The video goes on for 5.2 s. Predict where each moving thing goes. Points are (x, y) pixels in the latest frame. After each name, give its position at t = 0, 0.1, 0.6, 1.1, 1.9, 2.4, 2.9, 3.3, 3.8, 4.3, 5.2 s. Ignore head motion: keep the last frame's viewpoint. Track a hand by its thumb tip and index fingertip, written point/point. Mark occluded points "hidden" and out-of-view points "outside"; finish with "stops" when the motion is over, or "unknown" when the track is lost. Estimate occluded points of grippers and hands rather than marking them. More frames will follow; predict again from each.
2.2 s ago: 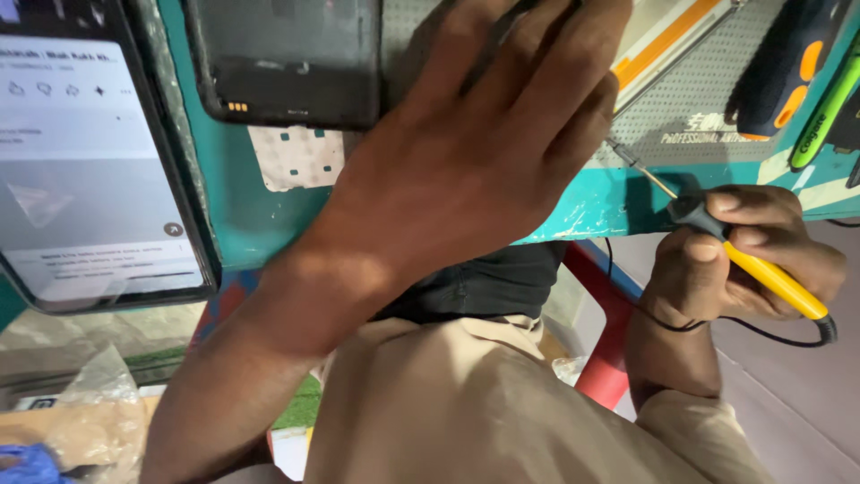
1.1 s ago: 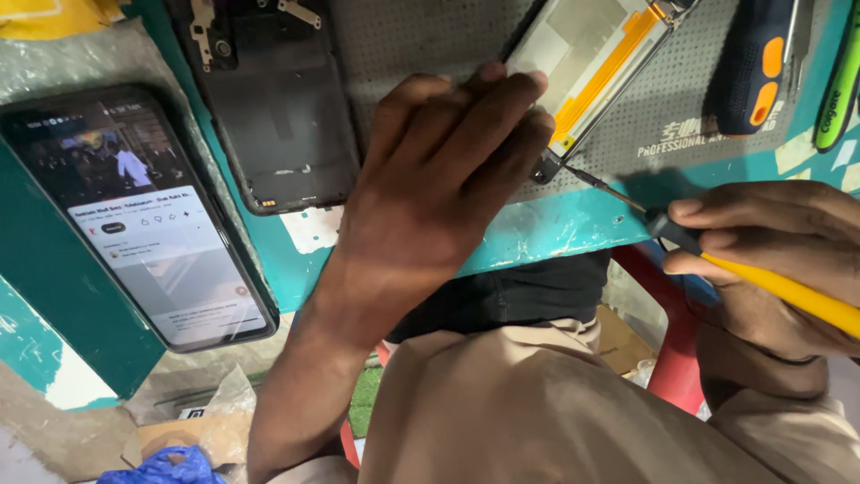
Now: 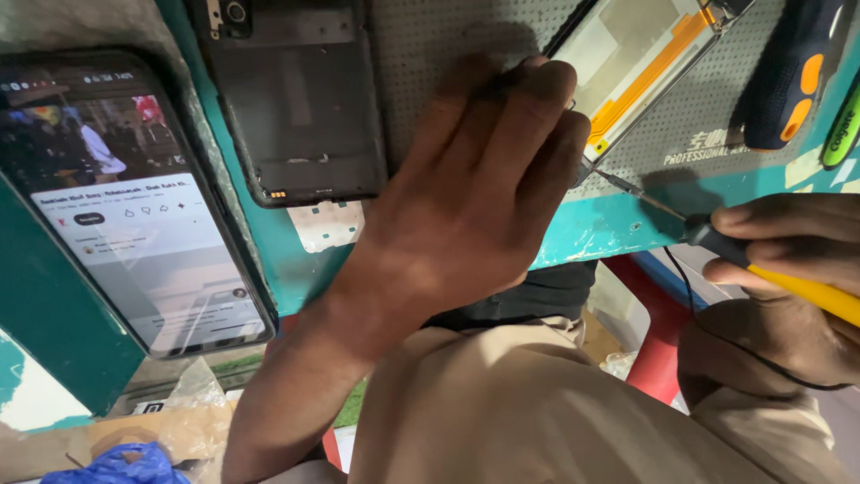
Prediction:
yellow-handled soldering iron: (750, 263) (750, 266) (774, 244) (754, 231) (759, 224) (759, 235) (760, 233) (763, 229) (761, 229) (771, 215) (769, 220)
opened phone with exposed battery and orange strip: (636, 51) (633, 54) (632, 53) (627, 64) (631, 66) (625, 70) (631, 68) (625, 72) (613, 83) stops
left hand: (544, 162)/(544, 120) (534, 152)/(543, 119) (541, 152)/(566, 106) (536, 158)/(539, 129) (540, 156)/(552, 115) (535, 175)/(545, 135) (528, 157)/(548, 121) (514, 165)/(551, 107) (517, 156)/(530, 123) (524, 166)/(533, 131) (521, 168)/(533, 134)
right hand: (677, 268)/(755, 247) (684, 271)/(754, 245) (687, 315)/(726, 255) (645, 257)/(763, 196) (692, 217)/(817, 143) (626, 254)/(731, 189) (669, 227)/(800, 179) (683, 222)/(783, 179) (661, 225)/(770, 189) (649, 222)/(777, 177) (700, 214)/(822, 185)

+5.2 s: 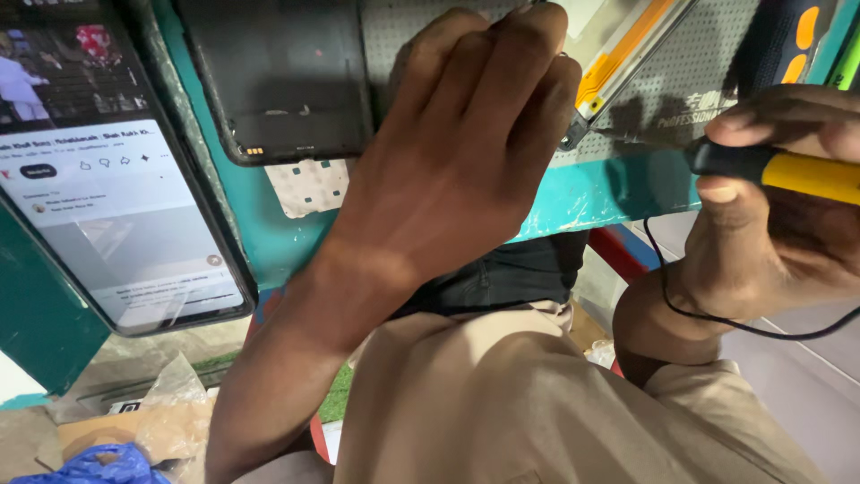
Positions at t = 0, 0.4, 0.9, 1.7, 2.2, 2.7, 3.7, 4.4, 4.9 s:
yellow-handled soldering iron: (769, 167) (747, 188) (751, 184) (774, 168) (769, 171) (769, 159) (773, 159) (771, 149) (774, 150)
left hand: (518, 116)/(531, 77) (513, 119)/(527, 80) (523, 111)/(540, 67) (514, 112)/(555, 30) (512, 109)/(524, 75) (520, 119)/(524, 77) (528, 109)/(561, 38) (535, 121)/(546, 92) (547, 118)/(546, 90)
right hand: (698, 167)/(823, 125) (656, 182)/(783, 152) (655, 166)/(769, 144) (698, 139)/(753, 136) (711, 132)/(738, 130) (677, 142)/(759, 124) (683, 134)/(769, 114) (688, 125)/(764, 116) (690, 122)/(761, 114)

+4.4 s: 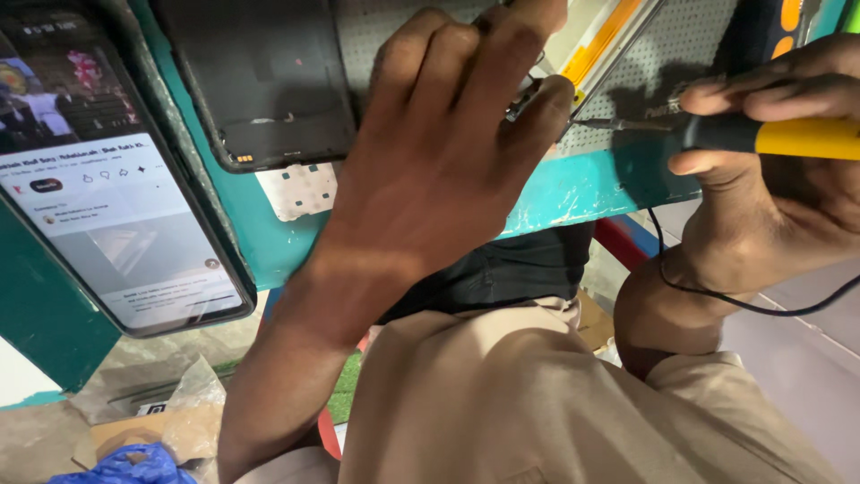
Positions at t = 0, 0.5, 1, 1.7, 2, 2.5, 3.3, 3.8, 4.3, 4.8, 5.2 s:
yellow-handled soldering iron: (759, 136) (761, 138) (755, 139) (742, 153) (746, 160) (761, 162) (771, 148) (770, 157) (761, 161) (776, 202) (750, 233)
opened phone with exposed battery and orange strip: (597, 13) (603, 12) (598, 13) (586, 16) (589, 18) (587, 17) (591, 17) (591, 13) outside outside outside
left hand: (517, 120)/(525, 91) (529, 115)/(527, 88) (515, 103)/(524, 89) (500, 127)/(516, 86) (505, 131)/(522, 90) (508, 128)/(514, 105) (500, 121)/(516, 88) (512, 111)/(521, 64) (524, 102)/(513, 75) (515, 92)/(527, 69) (502, 75)/(517, 55)
right hand: (675, 116)/(751, 103) (677, 113)/(747, 101) (677, 127)/(743, 101) (670, 190)/(738, 113) (676, 184)/(752, 121) (689, 158)/(773, 126) (691, 124)/(797, 106) (695, 124)/(778, 115) (713, 121)/(793, 121) (729, 199)/(785, 181) (724, 215)/(748, 213)

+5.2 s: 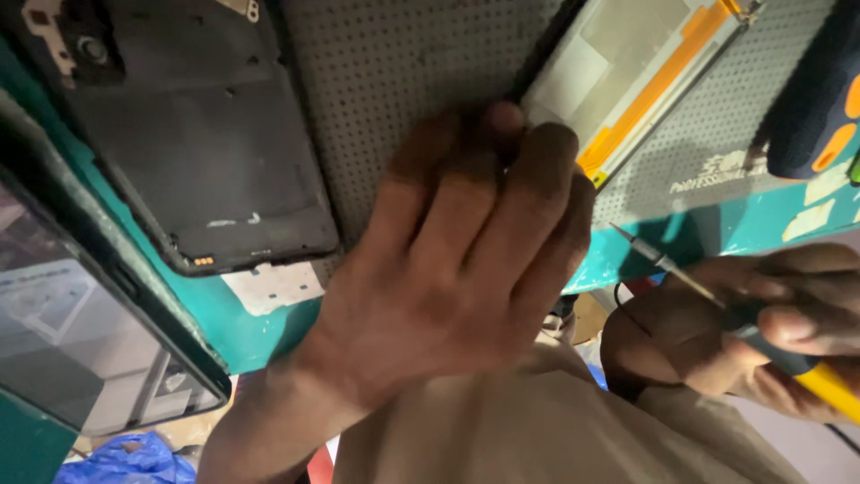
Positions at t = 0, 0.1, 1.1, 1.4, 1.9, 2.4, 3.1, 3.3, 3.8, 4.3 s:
yellow-handled soldering iron: (786, 358) (771, 362) (767, 399) (770, 389) (774, 385) (792, 400) (792, 400) (792, 398) (790, 394) (785, 392)
opened phone with exposed battery and orange strip: (638, 65) (636, 58) (627, 25) (625, 26) (615, 22) (613, 20) (616, 21) (616, 20) (616, 18) (606, 18)
left hand: (512, 199)/(534, 173) (512, 190)/(529, 166) (447, 153)/(521, 158) (457, 148)/(510, 164) (450, 153)/(499, 162) (460, 155)/(499, 158) (473, 162)/(500, 159) (472, 165)/(500, 162) (472, 159)/(498, 160) (472, 148)/(500, 151)
right hand: (758, 330)/(786, 330) (750, 333)/(799, 356) (683, 336)/(708, 377) (752, 409)/(821, 387) (762, 357)/(838, 383) (773, 378)/(798, 380) (767, 378)/(793, 373) (780, 375)/(809, 376) (784, 370)/(845, 381) (789, 368)/(825, 374)

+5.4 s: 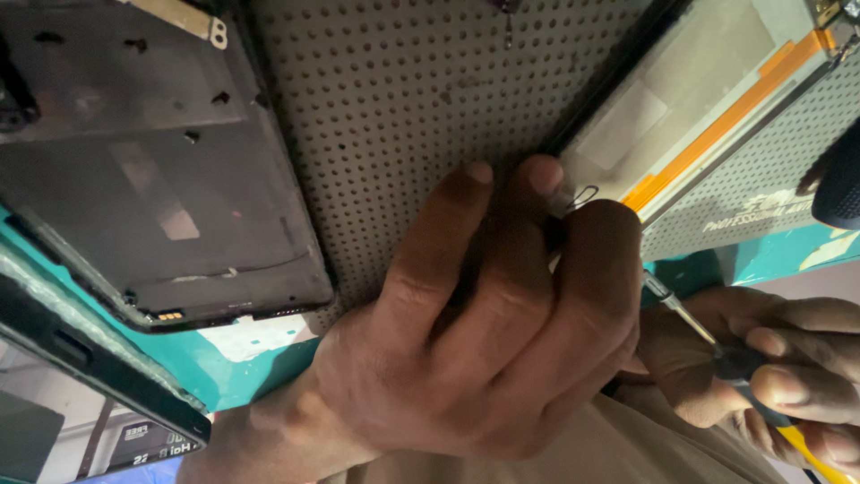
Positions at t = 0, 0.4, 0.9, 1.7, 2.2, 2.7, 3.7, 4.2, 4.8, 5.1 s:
yellow-handled soldering iron: (763, 406) (762, 407) (758, 402) (758, 406) (759, 409) (759, 408) (757, 409) (757, 406) (777, 393) (782, 397)
opened phone with exposed battery and orange strip: (707, 83) (705, 83) (703, 79) (699, 79) (700, 79) (704, 81) (704, 86) (698, 82) (687, 110) (684, 120)
left hand: (524, 235)/(539, 226) (500, 226)/(534, 230) (483, 209)/(532, 238) (474, 203)/(531, 233) (480, 198)/(527, 235) (481, 199)/(528, 237) (469, 209)/(528, 234) (469, 203)/(522, 236) (526, 295)/(527, 238) (534, 309)/(522, 250)
right hand: (760, 378)/(795, 401) (756, 384)/(813, 405) (738, 395)/(838, 417) (757, 387)/(822, 407) (755, 384)/(815, 390) (735, 360)/(771, 356) (751, 387)/(808, 409) (757, 385)/(797, 391) (758, 360)/(800, 395) (752, 353)/(828, 404)

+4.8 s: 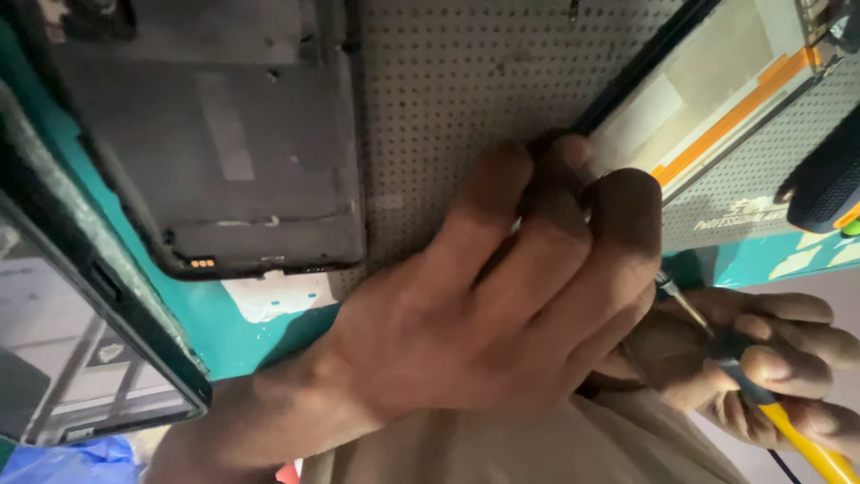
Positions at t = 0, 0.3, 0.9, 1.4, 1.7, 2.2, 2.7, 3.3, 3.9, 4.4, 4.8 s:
yellow-handled soldering iron: (755, 390) (763, 388) (765, 389) (768, 385) (762, 386) (766, 383) (766, 386) (766, 383) (764, 389) (750, 383) (736, 380)
opened phone with exposed battery and orange strip: (709, 83) (707, 92) (687, 106) (674, 111) (679, 104) (680, 108) (681, 105) (684, 100) (670, 112) (706, 98) (714, 108)
left hand: (554, 253)/(554, 203) (558, 269)/(547, 216) (522, 260)/(527, 221) (523, 273)/(533, 217) (534, 269)/(528, 218) (507, 249)/(512, 221) (522, 257)/(519, 218) (515, 257)/(512, 229) (525, 248)/(520, 212) (553, 251)/(543, 211) (587, 243)/(597, 217)
right hand: (738, 359)/(776, 391) (736, 345)/(803, 394) (728, 350)/(812, 391) (744, 334)/(818, 391) (744, 338)/(814, 395) (749, 330)/(809, 385) (752, 330)/(807, 388) (743, 330)/(805, 383) (740, 332)/(805, 388) (722, 335)/(791, 381) (695, 360)/(765, 377)

